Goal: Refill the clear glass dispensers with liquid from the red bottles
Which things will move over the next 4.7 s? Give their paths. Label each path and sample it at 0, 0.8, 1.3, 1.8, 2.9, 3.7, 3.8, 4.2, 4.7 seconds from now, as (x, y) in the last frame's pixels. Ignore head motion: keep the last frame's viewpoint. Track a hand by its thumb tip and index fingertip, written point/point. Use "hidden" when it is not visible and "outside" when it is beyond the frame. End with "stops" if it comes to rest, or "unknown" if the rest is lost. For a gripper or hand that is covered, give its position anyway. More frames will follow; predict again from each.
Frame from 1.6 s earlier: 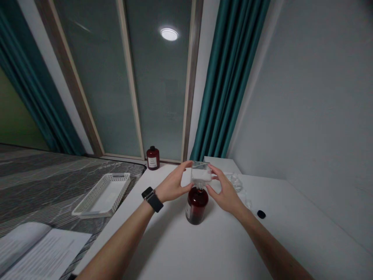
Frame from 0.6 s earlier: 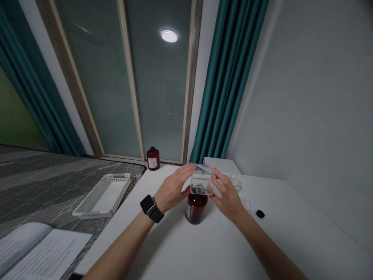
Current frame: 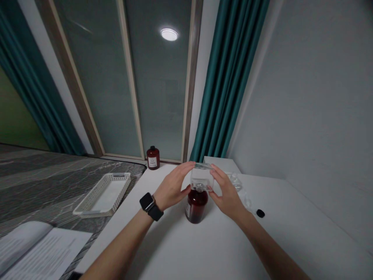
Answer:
left hand: (190, 183)/(196, 166) (192, 183)/(193, 160) (194, 185)/(197, 162) (195, 189)/(198, 164) (195, 194)/(199, 168) (195, 188)/(197, 164) (195, 183)/(196, 164) (195, 184)/(195, 164) (194, 195)/(198, 170)
right hand: (211, 186)/(210, 172) (207, 175)/(205, 163) (206, 182)/(206, 163) (208, 187)/(208, 165) (208, 192)/(210, 169) (207, 185)/(207, 165) (206, 180)/(206, 165) (206, 182)/(206, 165) (207, 193)/(209, 170)

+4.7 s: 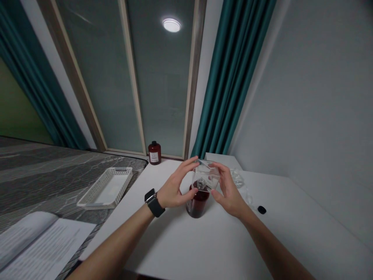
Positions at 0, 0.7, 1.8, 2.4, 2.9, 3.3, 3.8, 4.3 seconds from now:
square clear glass dispenser: (205, 176) (205, 171) (216, 181) (214, 188) (213, 190) (213, 187) (213, 183) (214, 182)
red bottle with white label: (198, 199) (198, 199) (200, 199) (191, 189) (190, 189) (190, 189) (190, 190) (192, 192)
left hand: (196, 189)/(201, 164) (197, 180)/(199, 158) (197, 198)/(197, 179) (193, 193)/(190, 174) (192, 192)/(190, 173) (192, 192)/(190, 173) (192, 193)/(190, 173) (191, 192)/(191, 177)
right hand: (209, 188)/(212, 165) (210, 179)/(211, 160) (224, 177)/(220, 180) (221, 182)/(222, 187) (218, 185)/(218, 181) (213, 191)/(219, 177) (213, 185)/(220, 173) (206, 197)/(203, 186)

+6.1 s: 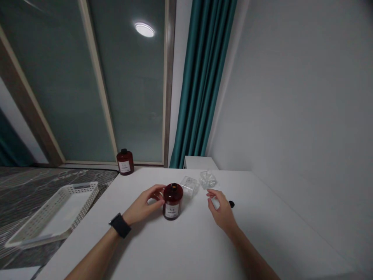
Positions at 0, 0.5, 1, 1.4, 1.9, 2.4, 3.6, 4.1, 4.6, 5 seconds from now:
black bottle cap: (231, 204) (232, 204) (231, 202) (217, 198) (183, 176) (179, 182) (176, 187) stops
right hand: (210, 200)/(207, 192) (233, 206)/(230, 199) (232, 205)/(228, 196) (216, 201)/(212, 193) (184, 180)/(180, 174) (181, 184)/(181, 182) (178, 191)/(175, 188) (179, 193)/(175, 187) (178, 197)/(178, 183) (177, 197)/(177, 181)

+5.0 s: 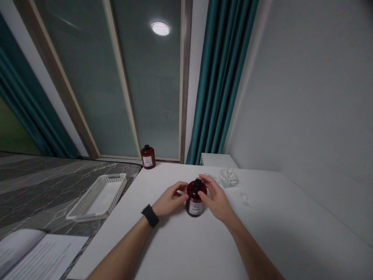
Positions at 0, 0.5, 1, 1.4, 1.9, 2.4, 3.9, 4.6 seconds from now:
right hand: (199, 192)/(198, 177) (199, 192)/(199, 177) (199, 192)/(199, 176) (200, 192)/(198, 176) (200, 192)/(199, 176) (200, 192)/(198, 177) (209, 180)/(205, 175) (202, 178)/(197, 174)

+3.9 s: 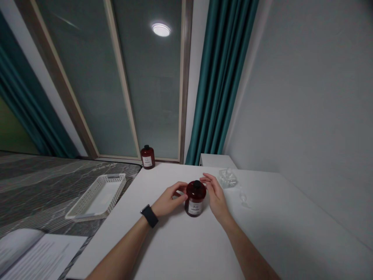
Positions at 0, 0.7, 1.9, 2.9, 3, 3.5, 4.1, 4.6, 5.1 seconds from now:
left hand: (189, 195)/(191, 187) (187, 190)/(191, 185) (201, 187)/(196, 184) (185, 181)/(187, 182) (188, 182)/(191, 185) (190, 182)/(192, 186) (191, 177)/(193, 176) (191, 174)/(192, 175) (191, 191)/(193, 182)
right hand: (208, 180)/(204, 175) (201, 179)/(196, 174) (205, 178)/(199, 171) (203, 175)/(200, 169) (203, 175)/(200, 168) (196, 175)/(191, 168) (208, 178)/(203, 173) (206, 183)/(203, 178) (218, 180)/(215, 176)

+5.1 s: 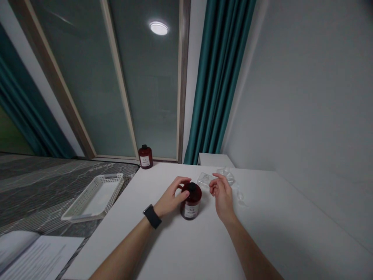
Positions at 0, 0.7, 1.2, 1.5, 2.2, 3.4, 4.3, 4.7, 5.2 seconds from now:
square clear glass dispenser: (205, 181) (205, 181) (205, 181) (205, 181) (205, 181) (200, 199) (202, 199) (202, 199) (201, 195)
red bottle with white label: (191, 201) (179, 190) (165, 181) stops
black bottle cap: (192, 186) (179, 175) (165, 168) stops
white pump head with tube: (240, 197) (240, 197) (240, 197) (240, 197) (240, 197) (240, 197) (241, 193) (240, 193) (233, 193)
left hand: (189, 190)/(191, 182) (180, 188)/(180, 172) (167, 178)/(164, 167) (156, 170)/(156, 161) (196, 205)/(202, 198) (196, 209)/(194, 186) (195, 206)/(194, 187) stops
right hand: (216, 179)/(213, 176) (203, 186)/(198, 185) (195, 191)/(190, 189) (195, 190)/(190, 188) (215, 182)/(214, 176) (206, 199)/(203, 186) (242, 201)/(237, 188) (239, 199)/(237, 190) (246, 188)/(228, 190)

